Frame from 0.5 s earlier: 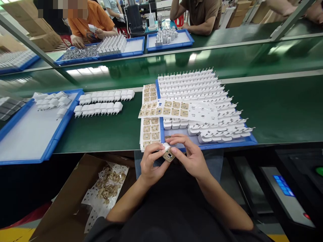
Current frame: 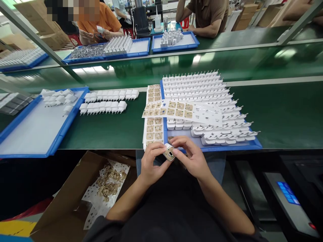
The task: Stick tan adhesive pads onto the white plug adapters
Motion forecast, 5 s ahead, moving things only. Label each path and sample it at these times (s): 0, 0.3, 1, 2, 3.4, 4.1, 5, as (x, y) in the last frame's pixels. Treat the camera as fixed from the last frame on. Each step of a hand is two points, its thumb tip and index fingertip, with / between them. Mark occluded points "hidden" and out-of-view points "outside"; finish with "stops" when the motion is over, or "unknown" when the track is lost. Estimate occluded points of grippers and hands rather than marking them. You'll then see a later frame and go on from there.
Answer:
white plug adapter: (169, 151) (170, 153) (171, 154) (131, 113) (128, 107) stops
tan adhesive pad: (170, 155) (172, 157) (173, 158) (175, 137) hidden hidden hidden
tan adhesive pad: hidden hidden hidden hidden hidden (227, 126) (173, 169)
left hand: (171, 156)/(167, 150) (171, 158)/(170, 155) (173, 160)/(171, 154) (134, 111)/(131, 108) (182, 121)/(182, 113) (198, 137)/(201, 129) (174, 154)/(176, 138)
right hand: (174, 149)/(173, 146) (172, 150)/(172, 151) (176, 151)/(173, 149) (183, 140)/(179, 137) (189, 115)/(186, 114) (233, 127)/(231, 126) (179, 162)/(178, 164)

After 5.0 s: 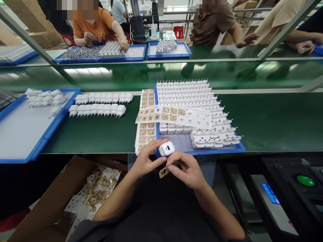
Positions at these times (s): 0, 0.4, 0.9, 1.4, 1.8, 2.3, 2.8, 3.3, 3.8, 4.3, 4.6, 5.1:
white plug adapter: (167, 149) (166, 155) (165, 155) (165, 156) (164, 156) (163, 153) (163, 153) (163, 155) (152, 147) (130, 108) (130, 109) (128, 110)
tan adhesive pad: (164, 172) (171, 156) (169, 157) (167, 156) (166, 156) (164, 154) (165, 158) (165, 158) (173, 147) (169, 140) hidden hidden
left hand: (166, 157)/(168, 141) (166, 162)/(169, 146) (165, 162)/(170, 147) (165, 162)/(170, 148) (165, 161)/(169, 148) (164, 160)/(162, 149) (167, 159)/(166, 155) (167, 161)/(164, 153) (152, 152)/(150, 141) (131, 108)/(128, 106) (142, 107)/(142, 103) (167, 118)/(167, 112)
right hand: (169, 165)/(169, 167) (177, 151)/(176, 151) (174, 152)/(174, 152) (171, 153)/(172, 152) (169, 152)/(170, 152) (166, 158)/(166, 147) (166, 154)/(166, 153) (168, 155)/(165, 151) (176, 145)/(174, 144) (175, 140)/(171, 138) (178, 135)/(173, 131) (173, 115)/(169, 112)

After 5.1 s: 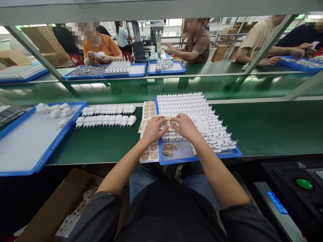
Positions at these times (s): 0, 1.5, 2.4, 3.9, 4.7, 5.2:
white plug adapter: hidden (179, 150) (170, 158) (168, 157) (168, 159) (157, 152)
tan adhesive pad: hidden (180, 171) (173, 160) (168, 159) (169, 162) (178, 154)
left hand: (168, 126)/(168, 121) (175, 155)/(171, 142) (172, 166)/(173, 150) (167, 165)/(167, 153) (169, 167)/(168, 156) (157, 159)/(156, 147)
right hand: (173, 124)/(170, 121) (185, 164)/(184, 165) (178, 154)/(176, 154) (168, 163)/(168, 152) (171, 160)/(169, 154) (180, 151)/(178, 150)

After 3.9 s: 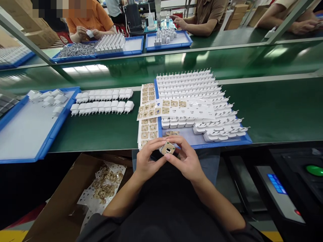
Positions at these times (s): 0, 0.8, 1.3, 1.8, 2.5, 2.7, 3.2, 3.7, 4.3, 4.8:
white plug adapter: (167, 149) (167, 150) (155, 142) (135, 106) stops
white plug adapter: hidden hidden hidden hidden hidden hidden hidden hidden (173, 148) (165, 150)
tan adhesive pad: (168, 149) (168, 152) (179, 144) (177, 134) hidden hidden hidden hidden hidden hidden
tan adhesive pad: hidden hidden hidden hidden hidden hidden (183, 102) (222, 134) (174, 168) (167, 170)
left hand: (167, 154)/(166, 143) (170, 157)/(167, 146) (156, 148)/(155, 135) (136, 104)/(134, 101) (175, 105)/(175, 99) (177, 105)/(176, 100) (176, 105)/(176, 102) (201, 134)/(203, 126) (172, 155)/(170, 140) (166, 158)/(163, 144)
right hand: (168, 153)/(168, 141) (171, 150)/(168, 144) (182, 140)/(179, 139) (181, 134)/(179, 133) (186, 102)/(181, 100) (184, 101)/(180, 100) (187, 96)/(185, 98) (227, 131)/(231, 129) (179, 163)/(180, 163) (171, 164)/(171, 164)

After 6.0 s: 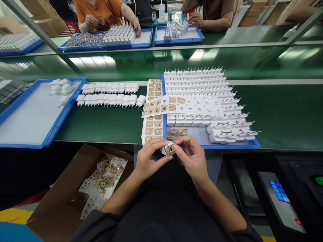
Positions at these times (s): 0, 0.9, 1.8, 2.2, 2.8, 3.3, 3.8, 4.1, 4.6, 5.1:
white plug adapter: (168, 149) (167, 146) (166, 145) (165, 146) (111, 119) (74, 109) (75, 113) stops
tan adhesive pad: (170, 150) (169, 147) (167, 147) (166, 149) (184, 132) stops
tan adhesive pad: hidden hidden hidden hidden hidden hidden hidden hidden (183, 97) (193, 128)
left hand: (171, 156)/(169, 143) (170, 154)/(166, 145) (167, 152)/(164, 141) (168, 154)/(165, 144) (112, 118)/(107, 112) (76, 99)/(74, 101) (165, 104)/(167, 100) (173, 105)/(176, 99) (172, 105)/(176, 99) (171, 125)/(172, 119)
right hand: (174, 145)/(176, 144) (170, 148)/(171, 141) (174, 149)/(173, 150) (170, 142)/(169, 141) (189, 130)/(185, 127) (189, 130)/(186, 127) (184, 98)/(180, 96) (180, 98)/(178, 99) (187, 91)/(185, 93) (198, 125)/(197, 120)

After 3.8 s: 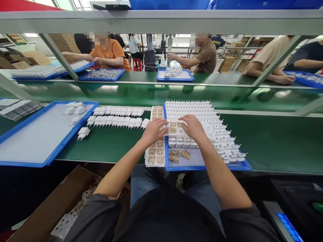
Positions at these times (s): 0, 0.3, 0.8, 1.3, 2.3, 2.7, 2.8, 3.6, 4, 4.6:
tan adhesive pad: hidden hidden (182, 122) (191, 149) (177, 177) (179, 172) (179, 168) (175, 166) stops
left hand: (167, 128)/(169, 124) (173, 128)/(175, 123) (173, 128)/(175, 124) (172, 146)/(172, 141) (174, 174)/(170, 162) (172, 171)/(172, 158) (172, 172)/(172, 159) (174, 171)/(173, 160) (173, 170)/(173, 160) (172, 171)/(169, 164)
right hand: (182, 123)/(179, 121) (178, 122)/(177, 124) (184, 118)/(183, 119) (195, 146)/(194, 142) (179, 172)/(179, 171) (182, 166)/(184, 166) (183, 163)/(184, 164) (179, 160)/(181, 161) (174, 163)/(178, 161) (176, 164)/(175, 161)

